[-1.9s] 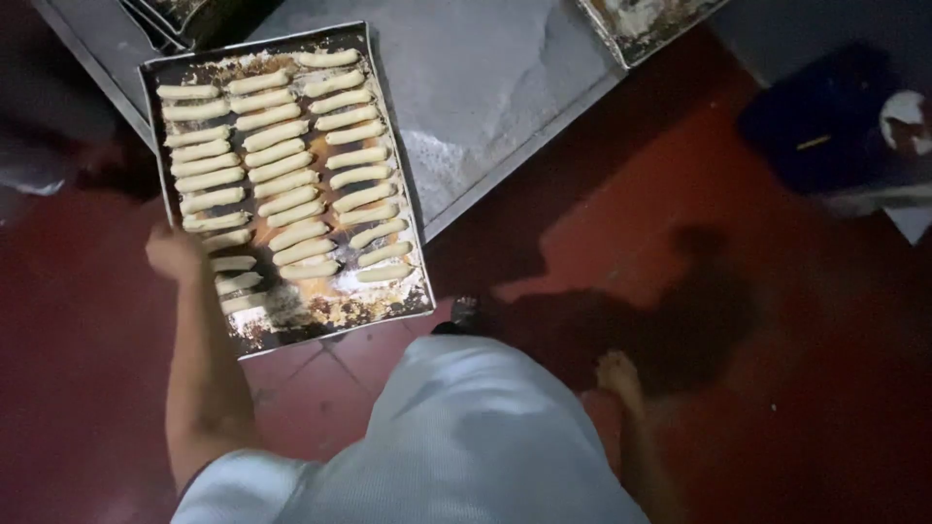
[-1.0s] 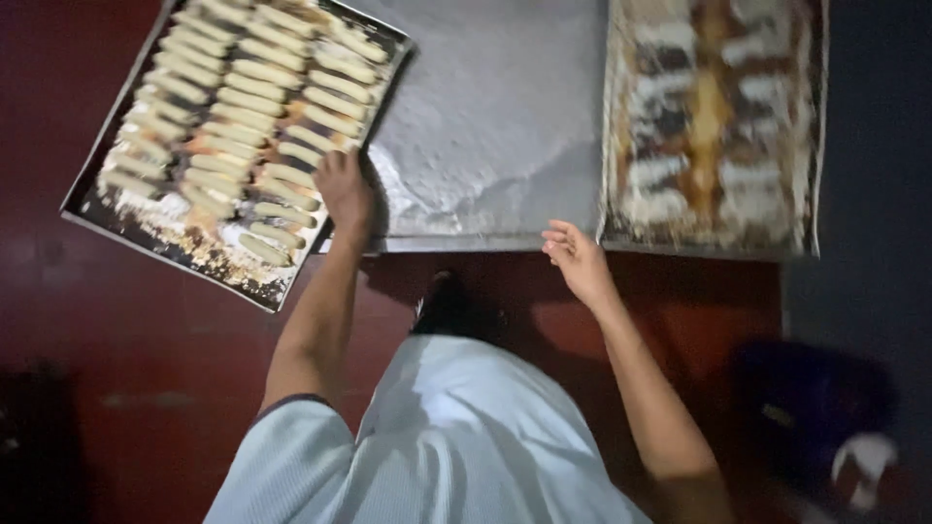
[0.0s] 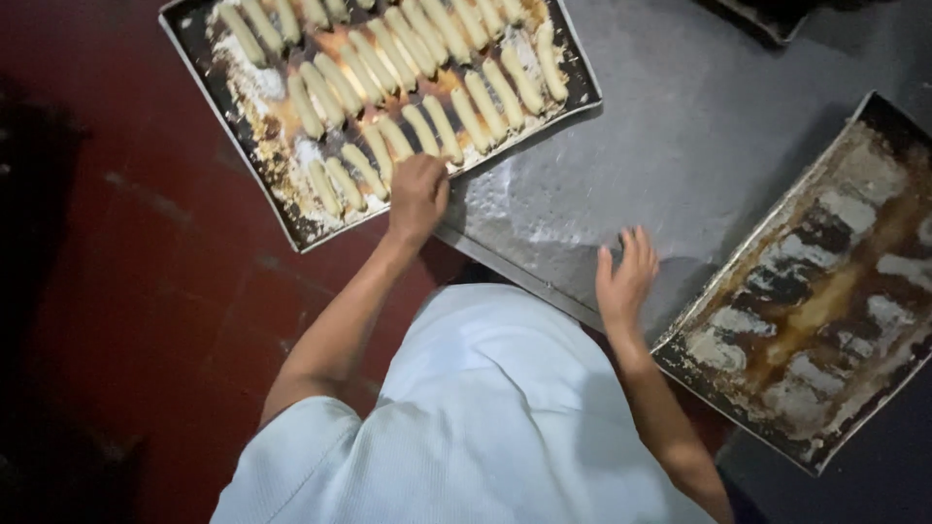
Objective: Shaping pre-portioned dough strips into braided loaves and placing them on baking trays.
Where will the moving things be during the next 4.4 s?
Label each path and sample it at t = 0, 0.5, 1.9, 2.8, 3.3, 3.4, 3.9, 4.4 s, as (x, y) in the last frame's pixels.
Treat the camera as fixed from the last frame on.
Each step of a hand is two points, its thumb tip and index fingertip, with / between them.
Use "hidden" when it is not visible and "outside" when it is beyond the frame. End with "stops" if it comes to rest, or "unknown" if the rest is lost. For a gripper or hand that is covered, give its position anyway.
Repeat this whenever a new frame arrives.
three-strand dough braid: hidden hidden (602, 179) (594, 200) (600, 193) (602, 191) (593, 196) (586, 198)
left hand: (449, 175)/(450, 168) (423, 117)/(422, 121) (374, 158)/(361, 159) (603, 177)/(603, 171) (590, 240)/(585, 214) (575, 246)/(579, 229) (551, 242)/(571, 185) (585, 234)/(585, 224)
right hand: (604, 249)/(623, 232) (551, 56)/(549, 38) (625, 214)/(650, 190) (573, 229)/(580, 225) (679, 208)/(681, 199) (685, 203)/(687, 195) (623, 240)/(629, 231) (610, 229)/(616, 226)

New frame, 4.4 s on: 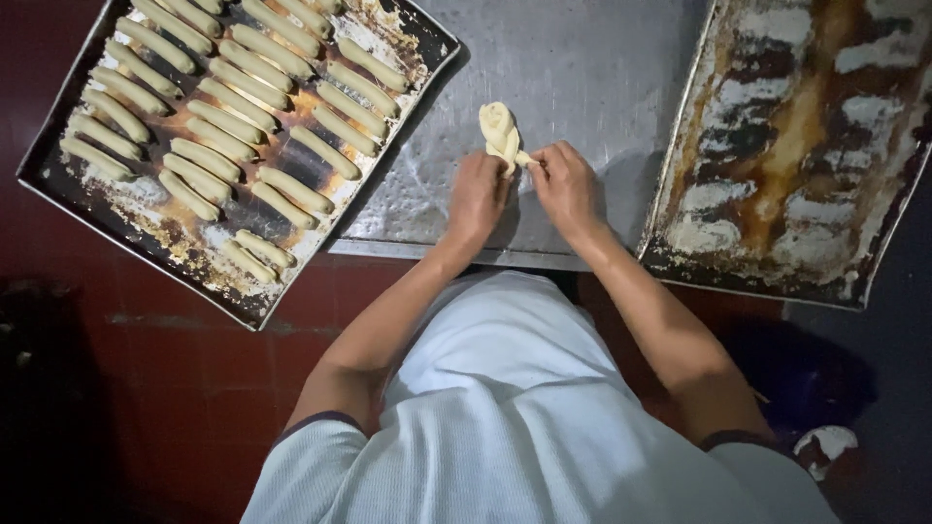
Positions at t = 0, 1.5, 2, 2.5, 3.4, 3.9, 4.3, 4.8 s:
three-strand dough braid: (502, 140) (734, 217) (720, 218) stops
three-strand dough braid: hidden hidden hidden hidden (499, 168) (524, 165) (539, 178) (539, 169)
left hand: (511, 180)/(504, 171) (745, 189)/(748, 183) (340, 211)/(341, 203) (197, 273)/(190, 271) (491, 133)/(496, 120) (515, 140)/(513, 132) (552, 176)/(528, 129) (544, 182)/(516, 136)
right hand: (531, 164)/(535, 159) (777, 228)/(779, 228) (620, 187)/(619, 182) (304, 166)/(283, 134) (500, 157)/(525, 113) (546, 209)/(561, 180) (515, 249)/(517, 238) (619, 157)/(613, 146)

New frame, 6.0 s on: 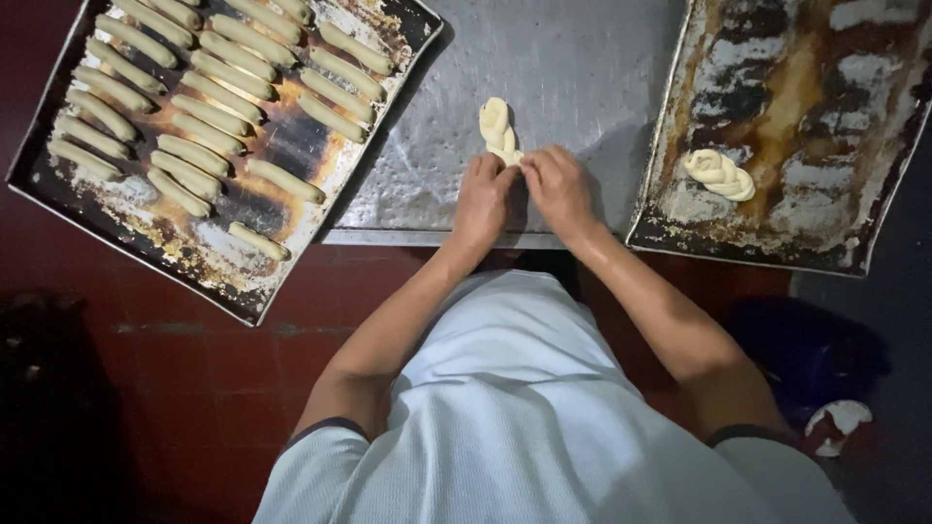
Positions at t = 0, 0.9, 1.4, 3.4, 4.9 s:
three-strand dough braid: (499, 135) (717, 101) (737, 80) stops
three-strand dough braid: hidden hidden hidden (479, 117) (493, 132)
left hand: (514, 182)/(518, 176) (702, 72)/(713, 62) (685, 79)/(692, 56) (121, 141)/(136, 144) (472, 104)/(473, 102)
right hand: (525, 167)/(524, 163) (753, 110)/(757, 114) (819, 100)/(822, 87) (542, 122)/(563, 83) (497, 176)/(512, 155)

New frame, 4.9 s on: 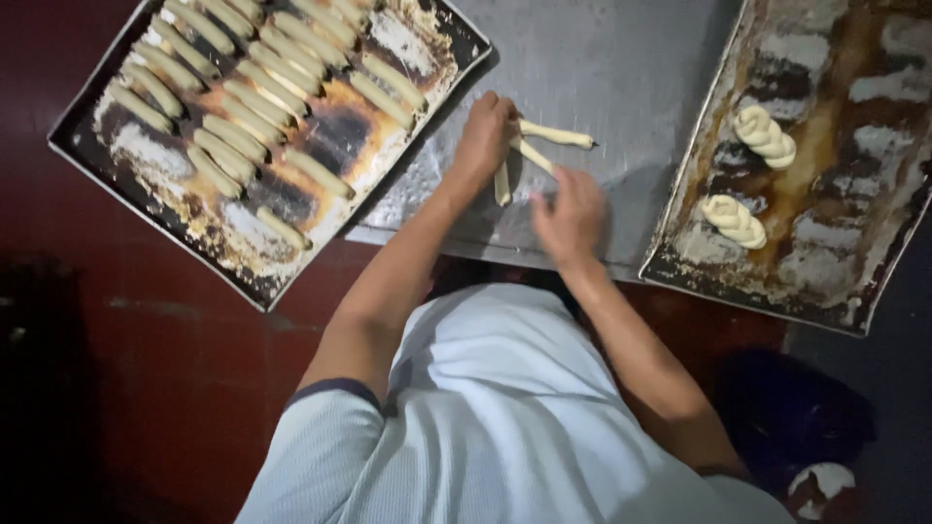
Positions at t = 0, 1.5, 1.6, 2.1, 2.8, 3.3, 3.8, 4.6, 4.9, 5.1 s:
three-strand dough braid: (530, 154) (536, 157) (536, 156) (533, 148) (508, 168) (511, 155) (529, 164) (811, 39) stops
left hand: (514, 126)/(515, 124) (532, 155)/(510, 107) (533, 156)/(511, 108) (522, 205)/(512, 201) (481, 198)/(469, 187) (516, 206)/(516, 205) (505, 136)/(515, 126) (799, 1)/outside (819, 10)/(803, 21) (764, 118)/(777, 93)
right hand: (532, 194)/(549, 177) (647, 117)/(653, 92) (604, 134)/(609, 101) (627, 127)/(621, 125) (528, 223)/(527, 203) (528, 205)/(525, 199) (554, 180)/(554, 173) (874, 50)/(872, 47) (854, 76)/(871, 49) (771, 161)/(795, 120)

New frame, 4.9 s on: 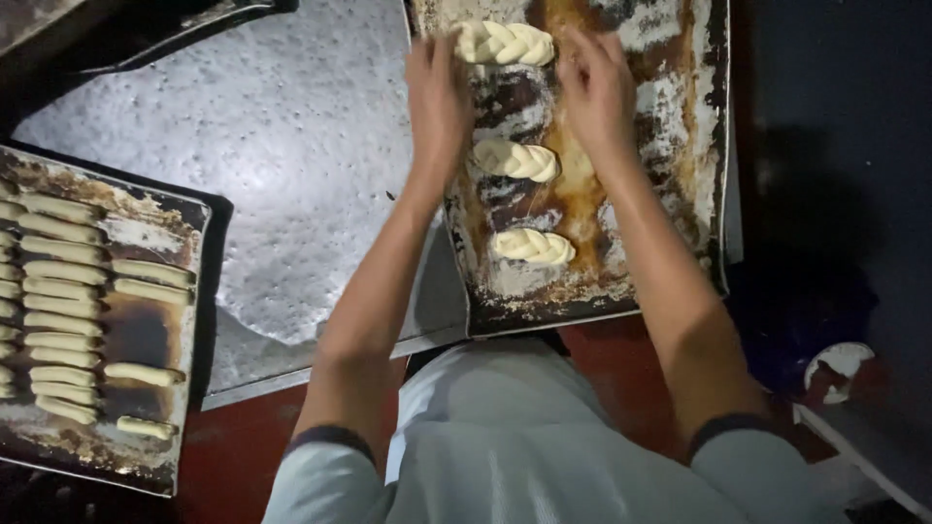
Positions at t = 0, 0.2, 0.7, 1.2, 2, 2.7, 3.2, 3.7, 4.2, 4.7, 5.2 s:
three-strand dough braid: hidden hidden hidden hidden hidden (317, 255) (311, 257) (315, 255) (303, 249) (338, 250) (336, 246)
left hand: (454, 55)/(461, 58) (499, 148)/(496, 120) (423, 191)/(417, 167) (91, 407)/(81, 397) outside (301, 252)/(300, 245) (265, 256)/(263, 251) outside (215, 264)/(218, 238) (304, 251)/(285, 240) (282, 248)/(276, 244)
right hand: (558, 73)/(560, 39) (533, 181)/(535, 131) (552, 160)/(567, 120) (193, 318)/(185, 305) (113, 291)/(115, 278) (294, 258)/(291, 248) (337, 252)/(331, 241) (371, 257)/(375, 228) (316, 295)/(323, 258) (335, 295)/(336, 287) (362, 236)/(355, 226)

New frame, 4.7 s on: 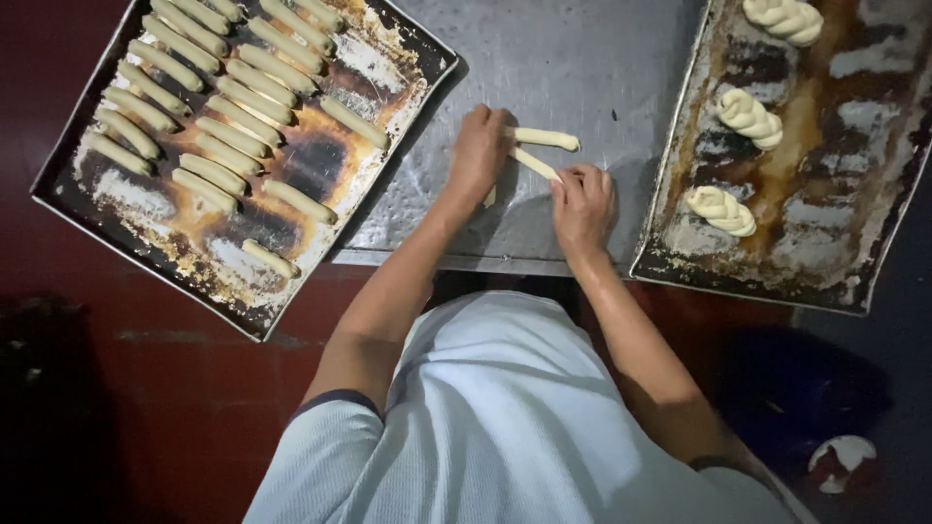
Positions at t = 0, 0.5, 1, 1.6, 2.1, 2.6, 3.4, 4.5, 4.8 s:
three-strand dough braid: (524, 157) (522, 154) (513, 152) (506, 160) (510, 170) (565, 190) (824, 237) (789, 264) (789, 264)
left hand: (512, 139)/(505, 119) (501, 126)/(498, 119) (506, 151)/(503, 142) (500, 185)/(485, 185) (499, 191)/(496, 179) (552, 171)/(551, 163) (796, 224)/(811, 209) (221, 209)/(208, 204) (182, 202)/(176, 189)
right hand: (549, 182)/(556, 174) (598, 135)/(592, 125) (540, 197)/(541, 175) (531, 187)/(535, 172) (519, 209)/(526, 202) (596, 202)/(594, 193) (841, 264)/(849, 244) (488, 174)/(479, 158) (296, 178)/(284, 166)

